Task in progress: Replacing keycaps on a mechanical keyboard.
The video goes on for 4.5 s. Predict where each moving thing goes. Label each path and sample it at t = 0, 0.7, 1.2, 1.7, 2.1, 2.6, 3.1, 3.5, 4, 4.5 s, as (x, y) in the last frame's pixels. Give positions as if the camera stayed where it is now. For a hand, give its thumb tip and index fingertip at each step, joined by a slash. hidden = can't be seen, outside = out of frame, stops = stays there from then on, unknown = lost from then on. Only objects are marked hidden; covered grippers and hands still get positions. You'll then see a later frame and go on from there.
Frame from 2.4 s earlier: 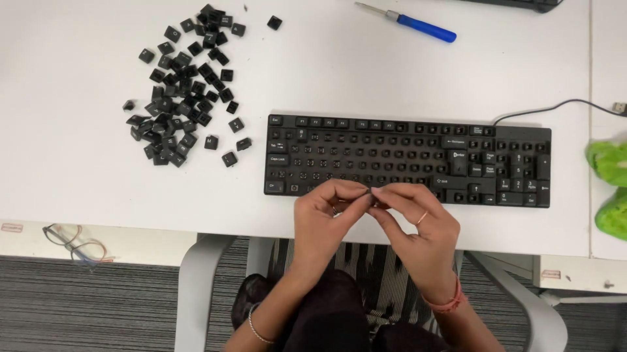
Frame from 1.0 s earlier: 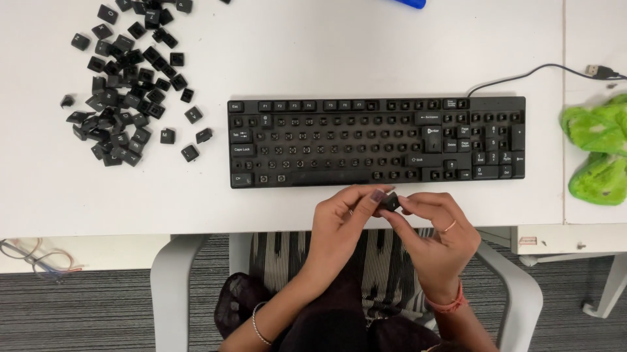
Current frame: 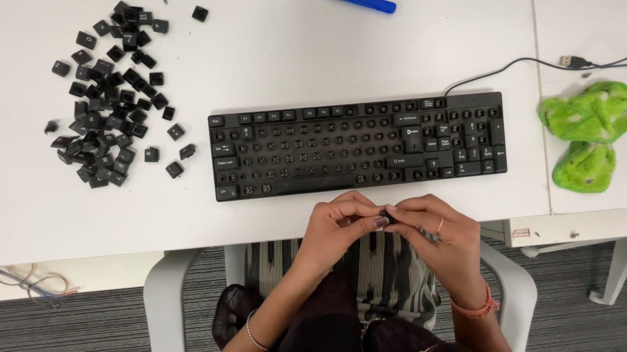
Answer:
small black keycap: (386, 216) (491, 124) (474, 114) (474, 107) (465, 97) (236, 59) stops
black keycap with white marking: (187, 151) (187, 151) (187, 151) (187, 151) (187, 151) (187, 151) (187, 151) (187, 151) (200, 152) (195, 149)
left hand: (382, 224)/(386, 217) (363, 213)/(357, 196) (356, 211)/(357, 196) (354, 210)/(358, 197) (353, 213)/(356, 198) (357, 220)/(359, 205) (346, 224)/(349, 214) (208, 178)/(198, 169) (200, 159)/(191, 153) (196, 156)/(190, 146)
right hand: (389, 224)/(390, 209) (484, 134)/(493, 119) (479, 119)/(481, 105) (483, 112)/(488, 104) (472, 107)/(479, 92) (288, 87)/(292, 83) (397, 126)/(397, 122) (508, 157)/(513, 149) (504, 167)/(501, 152) (494, 165)/(486, 153)

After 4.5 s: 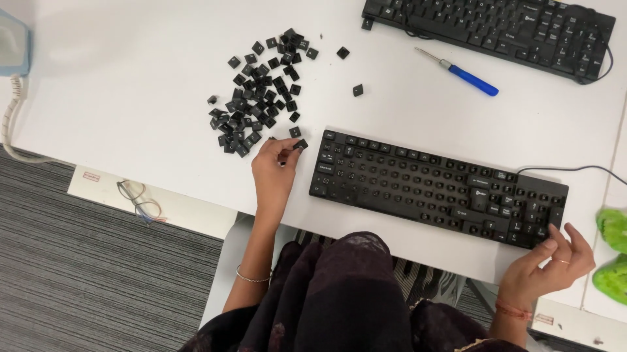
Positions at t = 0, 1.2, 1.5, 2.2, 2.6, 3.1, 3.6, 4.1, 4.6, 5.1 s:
black keycap with white marking: (300, 145) (304, 153) (318, 169) (405, 233) (413, 235) (405, 228) (401, 232) (398, 231) (397, 229) (395, 225)
left hand: (297, 151)/(296, 142) (299, 157)/(303, 148) (312, 172)/(315, 164) (353, 212)/(358, 211) (257, 139)/(255, 131) (219, 72)/(226, 66) (211, 47)/(220, 45) (240, 41)/(235, 30) (261, 45)/(263, 42) (254, 46)/(261, 39)
right hand: (554, 242)/(546, 231) (539, 236)/(524, 230) (507, 228)/(508, 225) (394, 239)/(404, 226) (401, 240)/(412, 228) (397, 232)/(409, 220) (393, 236)/(404, 223) (391, 235)/(402, 223) (390, 233)/(401, 221) (387, 230)/(399, 217)

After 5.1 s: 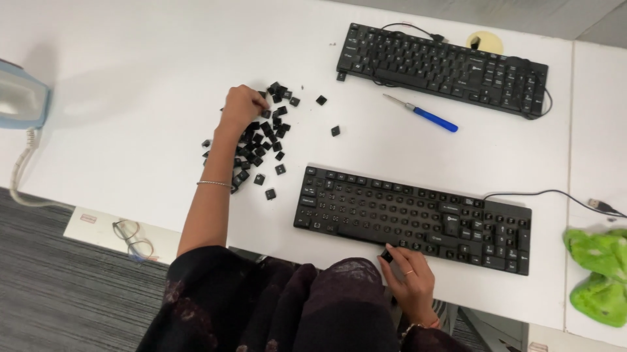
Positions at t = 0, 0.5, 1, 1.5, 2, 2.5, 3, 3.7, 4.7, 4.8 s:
black keycap with white marking: (387, 255) (388, 256) (391, 257) (393, 261) (403, 257) (334, 160) stops
black Num Lock keycap: (287, 95) (287, 95) (287, 95) (287, 95) (308, 111) (301, 145) (379, 205) (504, 227) (494, 216) (494, 216)
left hand: (261, 110)/(267, 105) (274, 94)/(282, 83) (284, 98)/(287, 92) (284, 107)/(282, 106) (310, 121)/(309, 111) (299, 153)/(297, 148) (366, 213)/(373, 211) (413, 255)/(419, 238) (410, 299)/(421, 277) (409, 299)/(421, 278)
right hand: (380, 260)/(389, 245) (382, 259)/(391, 245) (385, 261)/(394, 247) (386, 264)/(395, 250) (395, 258)/(403, 244) (333, 166)/(335, 155) (375, 222)/(379, 204) (497, 245)/(506, 230) (498, 233)/(499, 218) (498, 231)/(499, 218)

